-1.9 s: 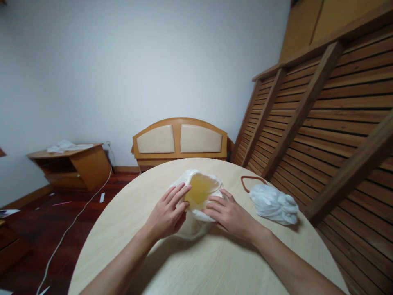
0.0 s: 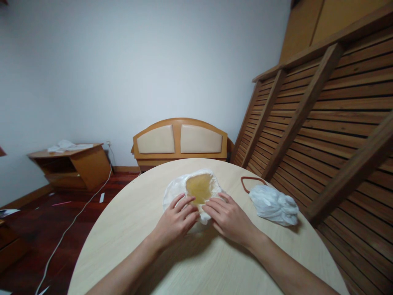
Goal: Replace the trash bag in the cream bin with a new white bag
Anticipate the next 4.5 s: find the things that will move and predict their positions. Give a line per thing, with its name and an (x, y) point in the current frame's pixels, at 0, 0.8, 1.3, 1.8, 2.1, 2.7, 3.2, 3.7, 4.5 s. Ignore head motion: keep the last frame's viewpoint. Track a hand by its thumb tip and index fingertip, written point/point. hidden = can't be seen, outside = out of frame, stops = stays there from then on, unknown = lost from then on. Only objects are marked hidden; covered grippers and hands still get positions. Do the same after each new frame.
cream plastic bin: (198, 192) (198, 192) (199, 195) (201, 196) (200, 197) (201, 206) stops
white plastic bag: (185, 195) (187, 195) (202, 209) (204, 214) (202, 217) (201, 225) (203, 226) (202, 227) (200, 227)
brown bin rim ring: (252, 184) (252, 184) (252, 184) (252, 184) (252, 184) (252, 184) (252, 184) (252, 183) (231, 189)
left hand: (196, 217)/(199, 216) (196, 217)/(197, 218) (199, 221)/(200, 222) (195, 223)/(202, 211) (192, 215)/(197, 214) (190, 209)/(194, 196) (192, 210)/(196, 196) (185, 206)/(193, 194) (185, 206)/(192, 200)
right hand: (211, 215)/(203, 211) (213, 218)/(203, 207) (220, 196)/(220, 190) (221, 193)/(219, 189) (222, 192)/(218, 186) (218, 198)/(217, 180) (225, 192)/(223, 180) (233, 196)/(237, 184) (228, 201)/(224, 198)

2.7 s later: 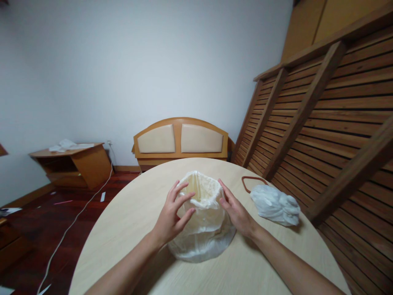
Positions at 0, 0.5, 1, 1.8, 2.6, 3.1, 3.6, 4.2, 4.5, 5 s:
cream plastic bin: (201, 205) (203, 207) (203, 207) (201, 207) (200, 210) (203, 210) (205, 212) stops
white plastic bag: (202, 225) (204, 226) (203, 227) (201, 227) (199, 229) (201, 230) (204, 233) stops
brown bin rim ring: (254, 184) (254, 184) (254, 183) (232, 189) (225, 181) (217, 173) (207, 188) (207, 191) stops
left hand: (191, 208)/(195, 195) (193, 209)/(197, 195) (186, 205)/(194, 193) (186, 205)/(193, 199) (187, 205)/(182, 185) (187, 204)/(188, 191) stops
right hand: (219, 198)/(218, 180) (226, 192)/(224, 179) (234, 195)/(238, 184) (228, 201)/(225, 197) (228, 190)/(226, 191) (226, 194)/(222, 191) (221, 204)/(214, 202) (221, 209)/(217, 201) (224, 208)/(223, 179) (224, 209)/(222, 184)

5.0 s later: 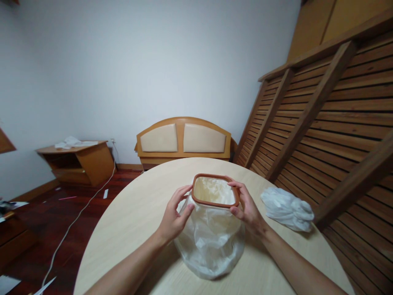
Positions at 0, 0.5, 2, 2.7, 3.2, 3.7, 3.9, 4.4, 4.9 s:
brown bin rim ring: (215, 190) (213, 192) (214, 194) (214, 194) (214, 195) (214, 195) (213, 195) (207, 190) (208, 191)
left hand: (192, 204)/(193, 187) (191, 202)/(194, 188) (191, 201)/(195, 187) (194, 205)/(195, 190) (193, 206)/(196, 195) (193, 210)/(202, 207) (193, 211)/(203, 208) (187, 199)/(196, 187) (191, 201)/(195, 190)
right hand: (230, 208)/(227, 184) (228, 213)/(226, 186) (231, 211)/(226, 193) (230, 212)/(224, 191) (230, 213)/(225, 192) (232, 214)/(222, 192) (229, 209)/(220, 188) (221, 206)/(213, 200) (224, 207)/(218, 207)

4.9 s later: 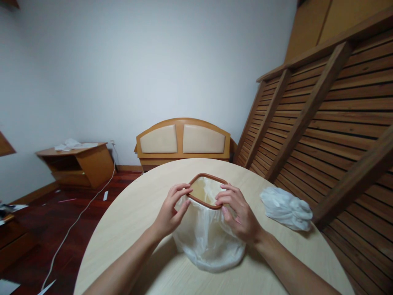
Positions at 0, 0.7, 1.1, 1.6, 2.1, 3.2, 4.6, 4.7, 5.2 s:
cream plastic bin: (206, 210) (206, 208) (205, 208) (208, 209) (208, 208) (215, 195) (238, 169) (238, 169) (244, 167)
white plastic bag: (208, 230) (209, 230) (208, 229) (211, 229) (211, 229) (211, 207) (232, 175) (232, 175) (236, 174)
brown bin rim ring: (206, 191) (207, 190) (207, 190) (207, 190) (207, 189) (217, 177) (243, 156) stops
left hand: (189, 201)/(194, 190) (186, 199)/(193, 189) (191, 208)/(195, 192) (191, 206)/(196, 195) (192, 208)/(196, 197) (206, 238)/(212, 238) (206, 216)/(207, 202) (206, 212)/(207, 199) (203, 213)/(206, 202)
right hand: (222, 207)/(215, 206) (221, 208)/(218, 205) (219, 213)/(217, 202) (222, 214)/(218, 204) (221, 214)/(217, 202) (222, 198)/(219, 180) (239, 163)/(236, 158) (241, 162)/(238, 157) (209, 206)/(210, 194)

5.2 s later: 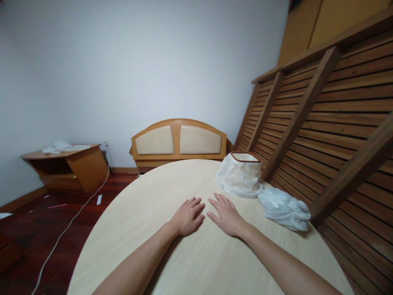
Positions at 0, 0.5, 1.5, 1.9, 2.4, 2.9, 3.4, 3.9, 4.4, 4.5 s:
cream plastic bin: (244, 171) (244, 171) (244, 171) (234, 169) (205, 194) (199, 200) (192, 191) stops
white plastic bag: (239, 177) (239, 177) (239, 177) (229, 175) (211, 213) (209, 217) (197, 204) (195, 203) (191, 196) (190, 192)
brown bin rim ring: (246, 157) (246, 157) (246, 157) (236, 157) (207, 176) (202, 171) (230, 188) (244, 193) stops
left hand: (203, 217)/(206, 205) (204, 219)/(206, 207) (203, 219)/(205, 208) (202, 218)/(204, 205) (208, 203)/(181, 175) (208, 210)/(185, 180) (194, 201)/(168, 174) (172, 197)/(172, 195) (165, 182)/(165, 185) (163, 178)/(164, 181)

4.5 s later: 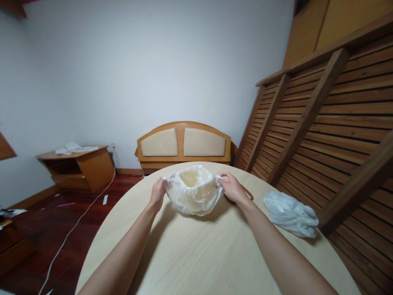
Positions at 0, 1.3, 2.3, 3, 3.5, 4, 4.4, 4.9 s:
white plastic bag: (194, 193) (210, 189) (200, 197) (187, 178) (212, 195) (191, 187) (178, 193) (141, 203)
crumpled bluish-white plastic bag: (290, 215) (290, 215) (290, 215) (290, 215) (290, 215) (290, 215) (290, 215) (283, 226)
left hand: (168, 180)/(169, 182) (177, 173)/(175, 162) (195, 182)/(194, 181) (127, 157)/(132, 160) (190, 194)/(201, 174) (193, 179)/(192, 169) (173, 183)/(177, 170) (159, 198)/(155, 189)
right hand: (218, 179)/(215, 177) (237, 171)/(234, 162) (218, 186)/(210, 164) (229, 173)/(221, 162) (233, 183)/(217, 164) (185, 202)/(186, 166) (205, 201)/(193, 188) unknown

